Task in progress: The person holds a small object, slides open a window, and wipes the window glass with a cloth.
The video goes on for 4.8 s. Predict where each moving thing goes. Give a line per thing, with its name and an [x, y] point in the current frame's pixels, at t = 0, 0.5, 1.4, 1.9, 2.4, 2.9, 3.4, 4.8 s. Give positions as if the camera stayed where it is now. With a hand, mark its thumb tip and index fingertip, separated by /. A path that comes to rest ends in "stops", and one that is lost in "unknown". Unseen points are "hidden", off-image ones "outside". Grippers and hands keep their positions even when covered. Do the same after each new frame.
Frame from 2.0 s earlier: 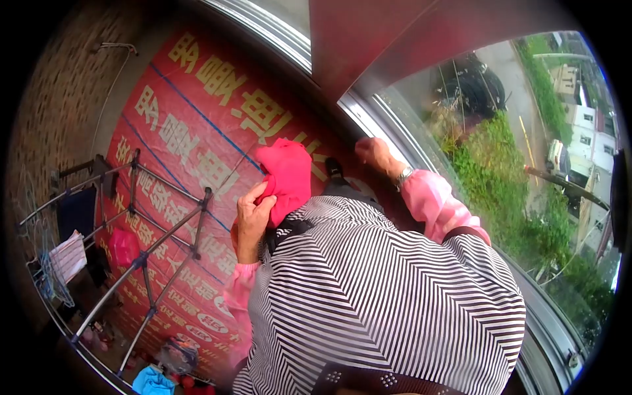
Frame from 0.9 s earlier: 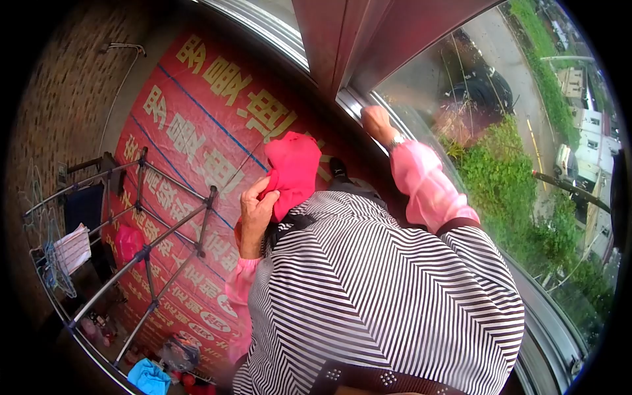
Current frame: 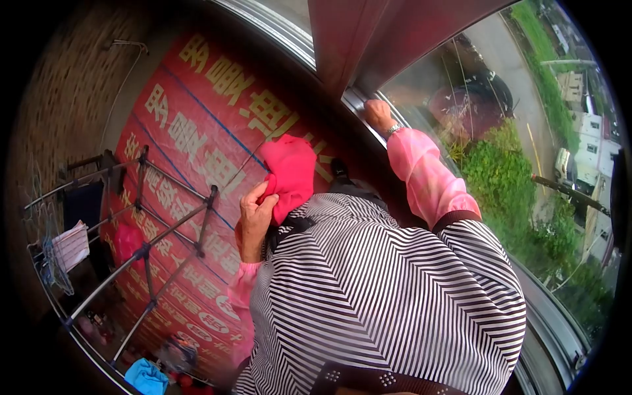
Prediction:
red cloth: [288, 173] [289, 174] [295, 168] [346, 189] [361, 157] hidden [400, 82] [332, 158]
left hand: [273, 194]/[271, 182] [273, 192]/[275, 179] [306, 182]/[308, 163] [338, 190]/[343, 172] [296, 187]/[305, 173] [279, 211]/[290, 207] [286, 206]/[295, 203] [272, 214]/[280, 210]
right hand: [365, 111]/[368, 112] [361, 141]/[363, 148] [313, 186]/[303, 173] [348, 203]/[333, 185] [365, 177]/[362, 154] unknown

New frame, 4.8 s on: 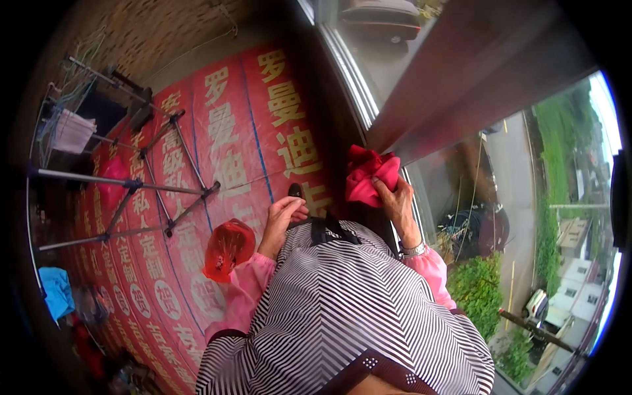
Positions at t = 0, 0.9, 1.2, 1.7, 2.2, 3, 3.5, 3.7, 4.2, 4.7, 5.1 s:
red cloth: [370, 175] [344, 110] [354, 112] [347, 101] [337, 69] outside outside outside outside outside hidden
left hand: [298, 199]/[304, 202] [238, 148]/[245, 152] [234, 132]/[241, 136] [253, 81]/[257, 86] [265, 17]/[272, 23] unknown
right hand: [376, 179]/[382, 178] [348, 111]/[355, 108] [362, 111]/[370, 110] [348, 99]/[360, 100] [337, 68]/[348, 76] outside outside outside/[392, 2] outside/[397, 10] unknown

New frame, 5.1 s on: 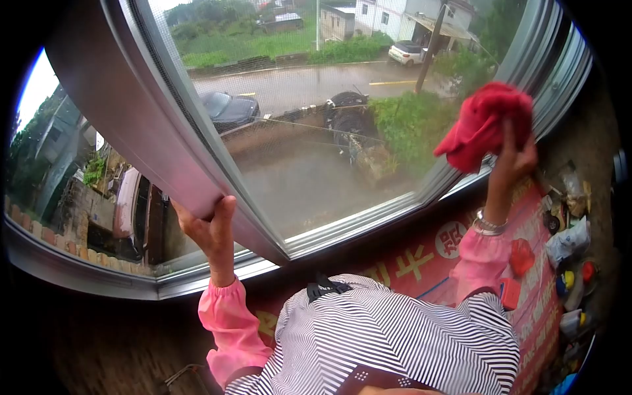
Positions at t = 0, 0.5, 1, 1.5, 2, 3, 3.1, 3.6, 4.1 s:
red cloth: [486, 123] [487, 61] [315, 204] [408, 207] [354, 235] [353, 257] [351, 252] [381, 223] [383, 224]
sliding glass window panel with metal frame: [331, 118] [328, 119] [332, 120] [335, 129] [346, 128] [346, 115] stops
left hand: [230, 197]/[198, 181] [223, 191]/[205, 184] [222, 186]/[209, 186] [216, 185]/[207, 187] [214, 190]/[196, 181] [326, 241]/[345, 234] [307, 232]/[343, 225] [377, 245]/[378, 211] [400, 264]/[387, 220]
right hand: [506, 118]/[516, 113] [481, 55]/[507, 47] [289, 243]/[274, 231] [433, 194]/[434, 186] [344, 248]/[343, 235] [363, 281]/[357, 254] [363, 284]/[353, 258] [399, 255]/[400, 222] [393, 265]/[388, 255]

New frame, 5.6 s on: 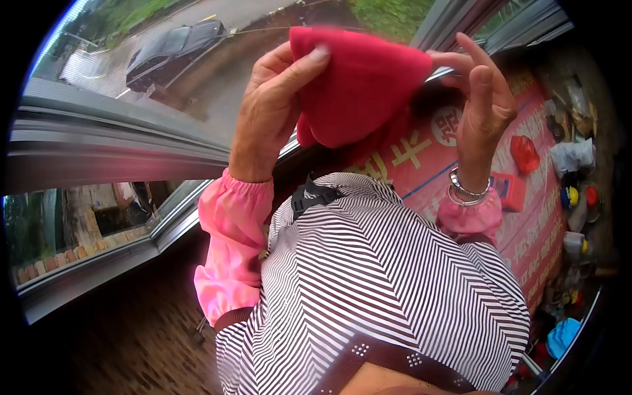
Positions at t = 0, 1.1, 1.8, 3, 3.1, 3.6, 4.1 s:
red cloth: [355, 84] hidden [313, 112] [85, 129] hidden [159, 170] outside
left hand: [315, 50]/[334, 37] [244, 119]/[265, 114] [214, 211]/[224, 204] [150, 225]/[157, 215] [148, 215]/[156, 206] [128, 234]/[125, 226] [67, 185]/[45, 214]

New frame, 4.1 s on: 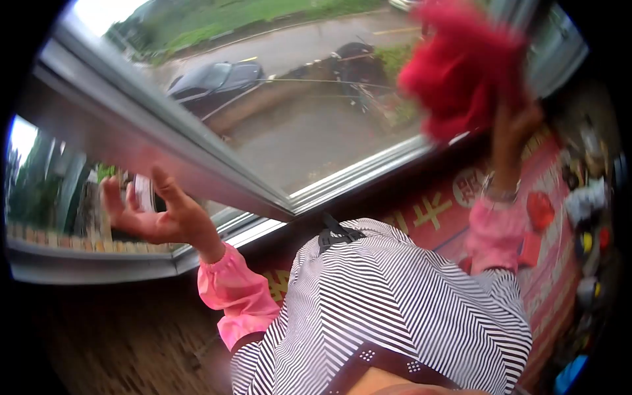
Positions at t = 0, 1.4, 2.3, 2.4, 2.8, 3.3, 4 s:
red cloth: [462, 71] [309, 76] [485, 79] [472, 97] [370, 202] [443, 165] [353, 214]
left hand: [152, 164]/[111, 180] [187, 120]/[127, 141] [192, 126]/[132, 144] [193, 126]/[132, 144] [194, 122]/[129, 142] [204, 171]/[155, 185] [203, 186]/[171, 190]
right hand: [495, 86]/[504, 67] [335, 108]/[335, 85] [509, 44]/[511, 50] [488, 78]/[493, 79] [374, 209]/[380, 205] [447, 159]/[451, 162] [361, 209]/[357, 204]

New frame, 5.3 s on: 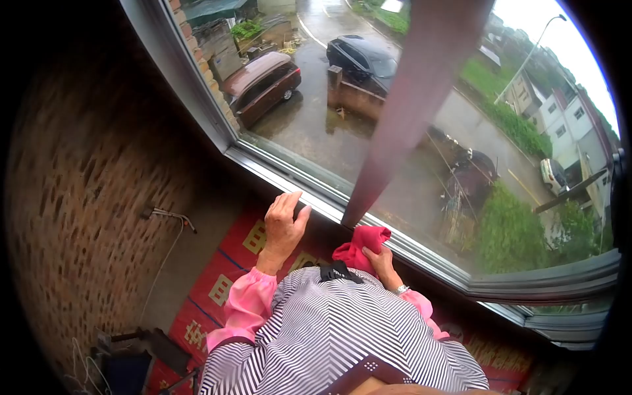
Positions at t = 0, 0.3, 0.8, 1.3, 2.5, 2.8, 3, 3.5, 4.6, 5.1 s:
red cloth: [361, 247] [347, 227] [369, 206] [369, 203] [361, 200] [365, 197] [366, 198] [353, 167] [375, 171] [371, 167]
sliding glass window panel with metal frame: [494, 163] [504, 176] [514, 200] [508, 205] [499, 192] [498, 197] [501, 199] [491, 192] [482, 205] [482, 211]
left hand: [308, 206]/[300, 192] [285, 226]/[280, 217] [311, 227]/[307, 219] [294, 237]/[291, 228] [312, 227]/[307, 223] [316, 218]/[312, 213] [308, 200]/[305, 194] [213, 89]/[208, 82] [179, 26]/[159, 17] [169, 30]/[152, 22]
right hand: [364, 248]/[368, 245] [358, 219]/[356, 213] [382, 200]/[384, 192] [384, 196]/[388, 188] [372, 200]/[376, 190] [375, 201]/[382, 192] [377, 203]/[385, 194] [365, 165]/[377, 168] [392, 164]/[403, 172] [387, 158]/[399, 163]

